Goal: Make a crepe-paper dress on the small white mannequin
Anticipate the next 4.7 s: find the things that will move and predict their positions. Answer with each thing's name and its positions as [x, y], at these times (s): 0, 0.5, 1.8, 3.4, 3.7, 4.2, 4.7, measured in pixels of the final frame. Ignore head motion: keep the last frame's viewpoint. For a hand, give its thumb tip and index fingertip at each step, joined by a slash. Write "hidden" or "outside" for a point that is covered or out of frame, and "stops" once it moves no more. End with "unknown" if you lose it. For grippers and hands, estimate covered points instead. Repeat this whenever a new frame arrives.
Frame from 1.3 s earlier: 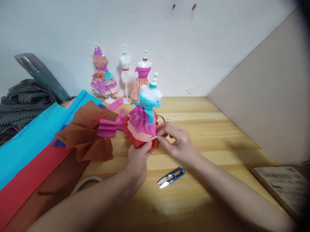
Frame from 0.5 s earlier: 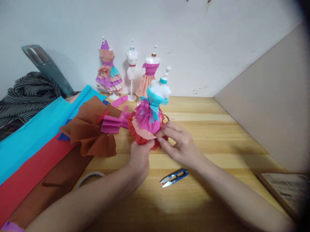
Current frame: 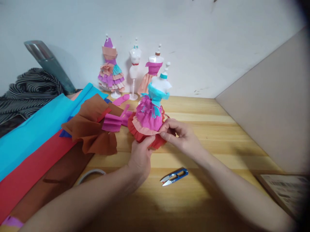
left hand: [158, 133]/[152, 124] [160, 133]/[154, 127] [157, 131]/[151, 128] [163, 135]/[154, 126] [163, 136]/[158, 127] [163, 140]/[157, 127] [163, 136]/[153, 126]
right hand: [160, 132]/[162, 138] [159, 133]/[162, 139] [164, 134]/[165, 135] [166, 135]/[169, 127] [166, 140]/[161, 138] [161, 139]/[157, 140] [168, 142]/[165, 144]

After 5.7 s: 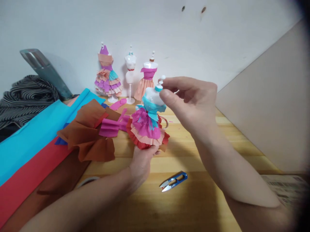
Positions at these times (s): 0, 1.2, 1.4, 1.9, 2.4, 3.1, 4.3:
left hand: [163, 143]/[154, 134] [160, 140]/[152, 134] [161, 141]/[152, 134] [164, 144]/[154, 138] [166, 146]/[157, 142] [163, 144]/[154, 141] [162, 142]/[152, 141]
right hand: [159, 88]/[155, 87] [165, 139]/[165, 145] [162, 141]/[163, 143] [160, 142]/[160, 145] [159, 144]/[160, 143] [156, 147]/[160, 146] [162, 139]/[164, 142]

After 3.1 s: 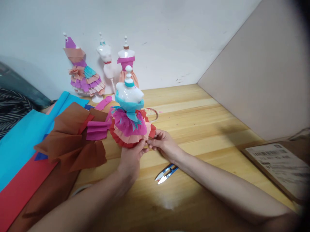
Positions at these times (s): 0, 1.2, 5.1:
small white mannequin in turquoise bodice and magenta, peach and red tiered skirt: [129, 114] [130, 114] [135, 122]
left hand: [150, 138]/[143, 137] [150, 136]/[142, 137] [132, 150]/[138, 111]
right hand: [145, 142]/[149, 140] [150, 133]/[154, 135] [125, 86]/[129, 84]

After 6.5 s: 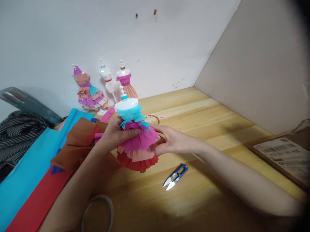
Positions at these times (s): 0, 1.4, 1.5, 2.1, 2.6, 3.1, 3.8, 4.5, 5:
small white mannequin in turquoise bodice and magenta, peach and red tiered skirt: [134, 131] [122, 123] [123, 124] [123, 123] [127, 122] [122, 120] [125, 120] [129, 121] [133, 123]
left hand: [143, 131]/[139, 124] [128, 121]/[124, 112] [129, 121]/[124, 112] [128, 120]/[123, 113] [132, 121]/[130, 113] [127, 115]/[123, 114] [131, 117]/[126, 116] [134, 119]/[129, 117] [137, 120]/[132, 118]
right hand: [151, 152]/[140, 134] [149, 142]/[150, 143] [149, 142]/[148, 142] [150, 145]/[150, 144] [146, 144]/[153, 148] [139, 155]/[144, 152] [148, 161]/[144, 152] [138, 150]/[147, 152] [138, 149]/[146, 153]

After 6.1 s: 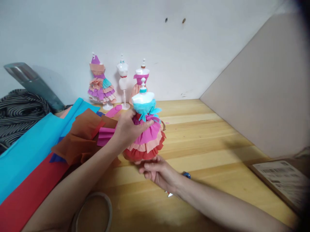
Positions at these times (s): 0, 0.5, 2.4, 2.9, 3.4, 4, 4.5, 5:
small white mannequin in turquoise bodice and magenta, peach and red tiered skirt: [145, 124] [150, 132] [200, 152] [194, 150] [181, 136] [177, 120] [176, 120] [177, 114]
left hand: [154, 121]/[148, 116] [157, 132]/[152, 108] [160, 137]/[161, 136] [158, 143]/[164, 134] [153, 130]/[155, 131] [139, 116]/[140, 118] [148, 126]/[157, 131] [154, 135]/[157, 136]
right hand: [143, 165]/[140, 159] [172, 120]/[167, 102] [251, 140]/[231, 138] [224, 131]/[224, 135] [194, 121]/[188, 109] [186, 104]/[187, 98] [183, 103]/[176, 102] [188, 95]/[183, 92]

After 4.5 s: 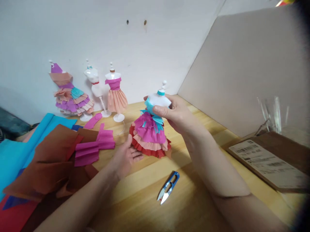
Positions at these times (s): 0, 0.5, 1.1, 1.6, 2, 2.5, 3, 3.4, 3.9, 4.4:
small white mannequin in turquoise bodice and magenta, peach and red tiered skirt: [153, 123] [153, 117] [152, 118] [152, 118] [151, 118] [149, 119] [150, 121] [150, 119] [148, 119] [147, 123]
left hand: [130, 133]/[140, 137] [137, 142]/[140, 142] [142, 145]/[143, 145] [137, 144]/[139, 144] [144, 150]/[145, 149] [141, 152]/[140, 151] [137, 144]/[135, 142] [139, 148]/[137, 143] [136, 144]/[137, 143] [137, 145]/[137, 147]
right hand: [151, 108]/[148, 106] [156, 98]/[154, 95] [154, 100]/[153, 95] [154, 101]/[153, 96] [150, 102]/[151, 96] [152, 102]/[152, 96] [151, 108]/[148, 100] [152, 105]/[152, 98] [151, 106]/[150, 97] [145, 116]/[144, 102]

